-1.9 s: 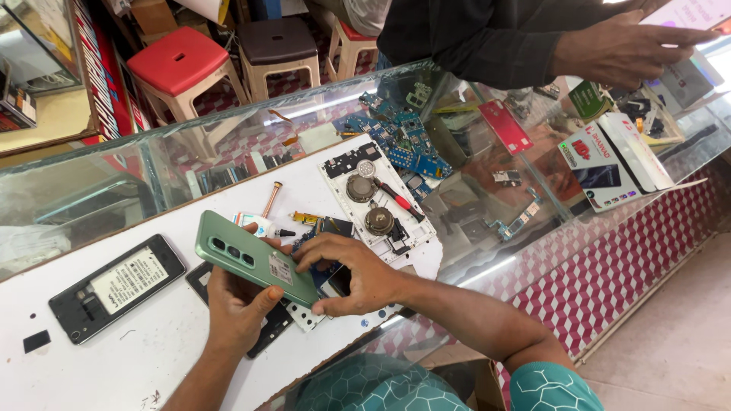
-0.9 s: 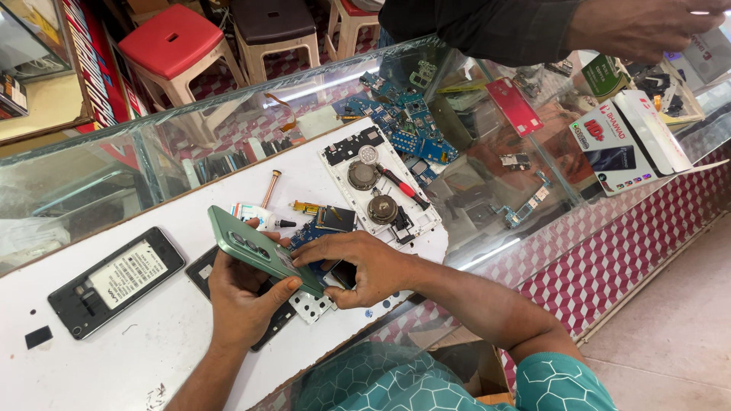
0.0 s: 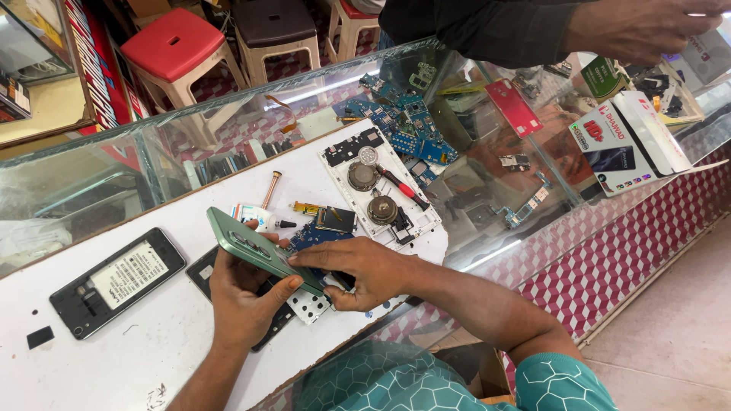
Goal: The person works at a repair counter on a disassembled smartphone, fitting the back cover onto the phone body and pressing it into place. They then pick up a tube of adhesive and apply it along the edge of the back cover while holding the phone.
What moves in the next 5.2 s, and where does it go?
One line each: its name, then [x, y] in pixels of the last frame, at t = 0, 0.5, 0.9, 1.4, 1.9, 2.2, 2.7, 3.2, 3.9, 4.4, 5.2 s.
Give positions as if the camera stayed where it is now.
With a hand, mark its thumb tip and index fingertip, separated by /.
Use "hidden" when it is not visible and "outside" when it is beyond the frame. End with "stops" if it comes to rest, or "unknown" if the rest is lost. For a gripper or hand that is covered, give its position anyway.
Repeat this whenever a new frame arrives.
green phone back cover with grey inside: [264, 250] [264, 250] [263, 250] [265, 251] [265, 250] [264, 248] [265, 249] [264, 249] [247, 248] [249, 245] [290, 217]
right hand: [336, 291]/[294, 261] [337, 291]/[295, 261] [335, 292]/[295, 261] [336, 290]/[296, 262] [335, 290]/[297, 262] [336, 288]/[296, 261] [337, 288]/[297, 263] [336, 288]/[296, 265] [321, 309]/[299, 271] [325, 275]/[305, 259] [337, 254]/[337, 228]

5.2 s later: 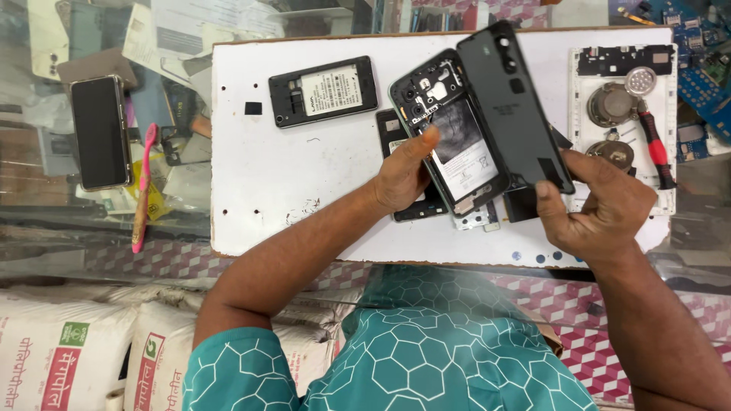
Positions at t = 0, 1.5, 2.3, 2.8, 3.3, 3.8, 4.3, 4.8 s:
green smartphone body with exposed battery: [449, 134] [463, 151] [469, 152] [468, 153] [460, 155] [467, 156] [468, 157] [457, 166]
green phone back cover with grey inside: [514, 110] [541, 150] [547, 150] [540, 149] [534, 150] [533, 160] [531, 163] [485, 165]
left hand: [432, 137]/[469, 138] [468, 172]/[481, 163] [471, 175]/[482, 162] [473, 171]/[485, 157] [476, 176]/[492, 145] [470, 177]/[484, 162] [472, 179]/[483, 161] [482, 203]/[498, 121]
right hand: [541, 179]/[562, 150] [514, 198]/[541, 158] [516, 201]/[547, 156] [515, 199]/[571, 143] [510, 195]/[545, 145] [516, 202]/[566, 150] [520, 204]/[563, 154] [475, 216]/[494, 156]

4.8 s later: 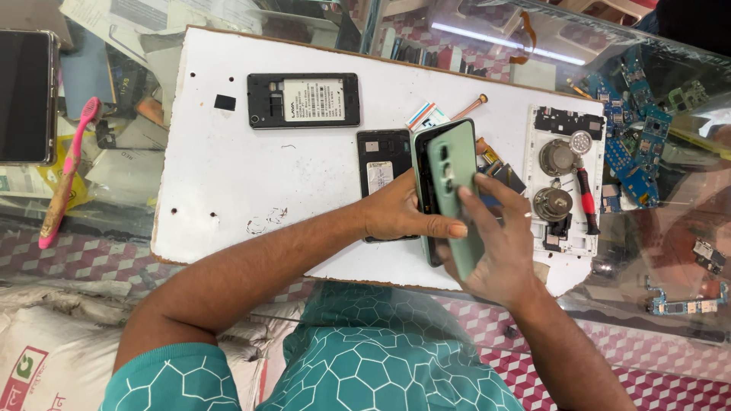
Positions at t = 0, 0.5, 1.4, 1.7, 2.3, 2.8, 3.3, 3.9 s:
green smartphone body with exposed battery: [435, 194] [442, 201] [438, 182] [437, 181] [451, 172] [482, 158] [474, 140] [438, 147]
green phone back cover with grey inside: [459, 196] [451, 197] [444, 180] [442, 179] [452, 168] [485, 155] [476, 136] [441, 144]
left hand: [458, 232]/[474, 158] [466, 207]/[475, 178] [446, 189]/[467, 138] [440, 192]/[472, 138] [435, 158]/[456, 131] [427, 135]/[449, 127] [442, 154]/[445, 124] [440, 162]/[448, 129]
right hand: [444, 244]/[469, 189] [413, 276]/[459, 184] [428, 251]/[452, 187] [428, 255]/[449, 190] [500, 204]/[487, 197] [528, 179]/[534, 155] [505, 188]/[515, 157] [490, 207]/[476, 202]

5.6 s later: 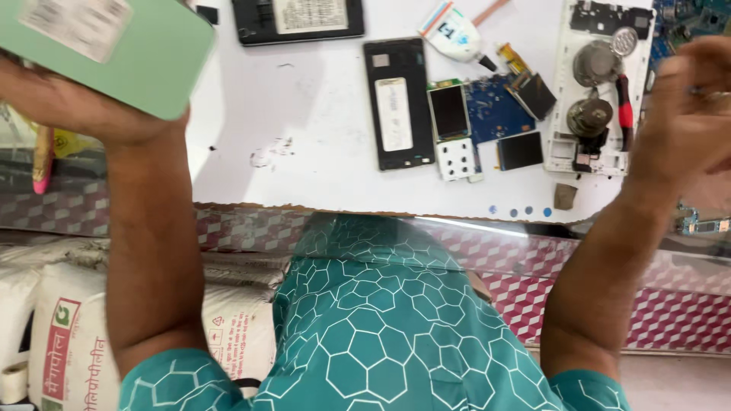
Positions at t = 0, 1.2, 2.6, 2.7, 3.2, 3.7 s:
green smartphone body with exposed battery: [97, 46] [329, 42] [350, 130] [375, 178] [377, 202] [314, 164]
green phone back cover with grey inside: [97, 34] [415, 10] [413, 115] stops
left hand: outside [295, 28]/[357, 18] [343, 147]/[372, 144] [365, 189]/[382, 192] [364, 208]/[395, 204] [300, 174]/[327, 168]
right hand: [654, 76]/[665, 56] [445, 95]/[438, 70] [624, 126]/[625, 101] [607, 135]/[620, 110] [565, 161]/[614, 115] [538, 175]/[598, 117]

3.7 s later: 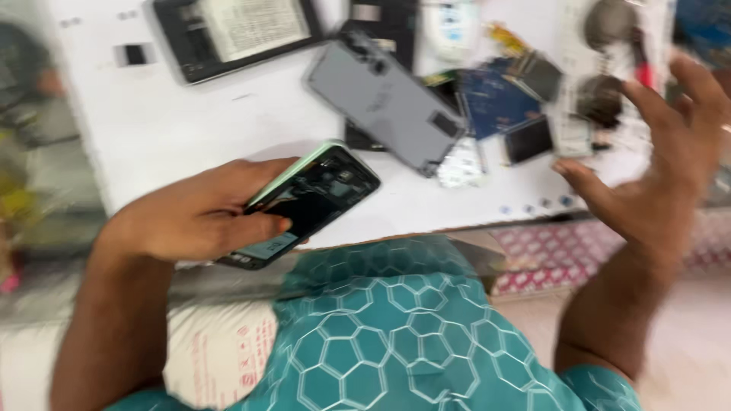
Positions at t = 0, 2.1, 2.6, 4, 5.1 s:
green smartphone body with exposed battery: [299, 205] [314, 207] stops
green phone back cover with grey inside: [386, 100] [698, 64] outside [250, 115] [237, 102]
black phone with long white label: [379, 71] [375, 86] [209, 19] outside [229, 21]
blue circuit board: [497, 99] [497, 99] [497, 99] [497, 99] [439, 93]
white keypad board with small screen: [455, 139] [455, 139] [455, 139] hidden [401, 148]
small black LCD with blue connector: [528, 139] [528, 139] [528, 139] [528, 139] [507, 128]
left hand: [285, 229]/[315, 214] [370, 104]/[361, 15] outside outside [358, 180]/[372, 109]
right hand: [552, 168]/[620, 95] [723, 84]/[702, 43] outside/[728, 49] [318, 152]/[287, 123] [457, 175]/[445, 149]

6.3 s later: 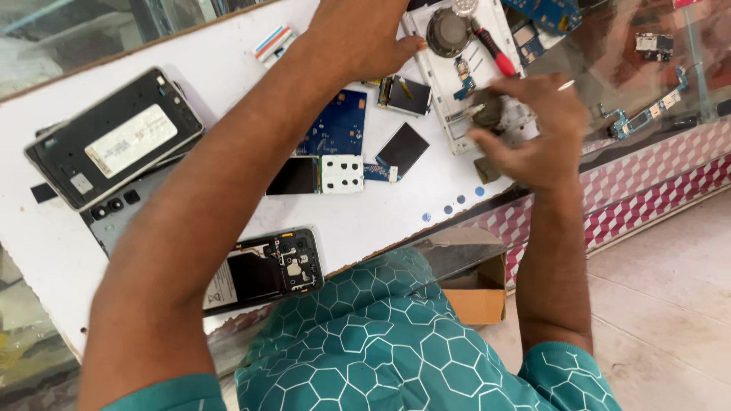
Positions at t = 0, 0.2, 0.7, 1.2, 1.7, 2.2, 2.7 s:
white device frame holding speakers and a screwdriver: [468, 71] [470, 69] [479, 66] [574, 48] [485, 90] [464, 92] [475, 86]
small LCD with yellow flex cable: [405, 95] [405, 95] [405, 95] [405, 95] [390, 55] [398, 12] outside
left hand: [423, 36]/[410, 3] [412, 22]/[407, 4] unknown
right hand: [473, 132]/[504, 82] [469, 168]/[516, 67] [474, 156]/[528, 53] [534, 139]/[630, 39] [486, 191]/[559, 87] [472, 188]/[540, 90] [474, 186]/[525, 98]

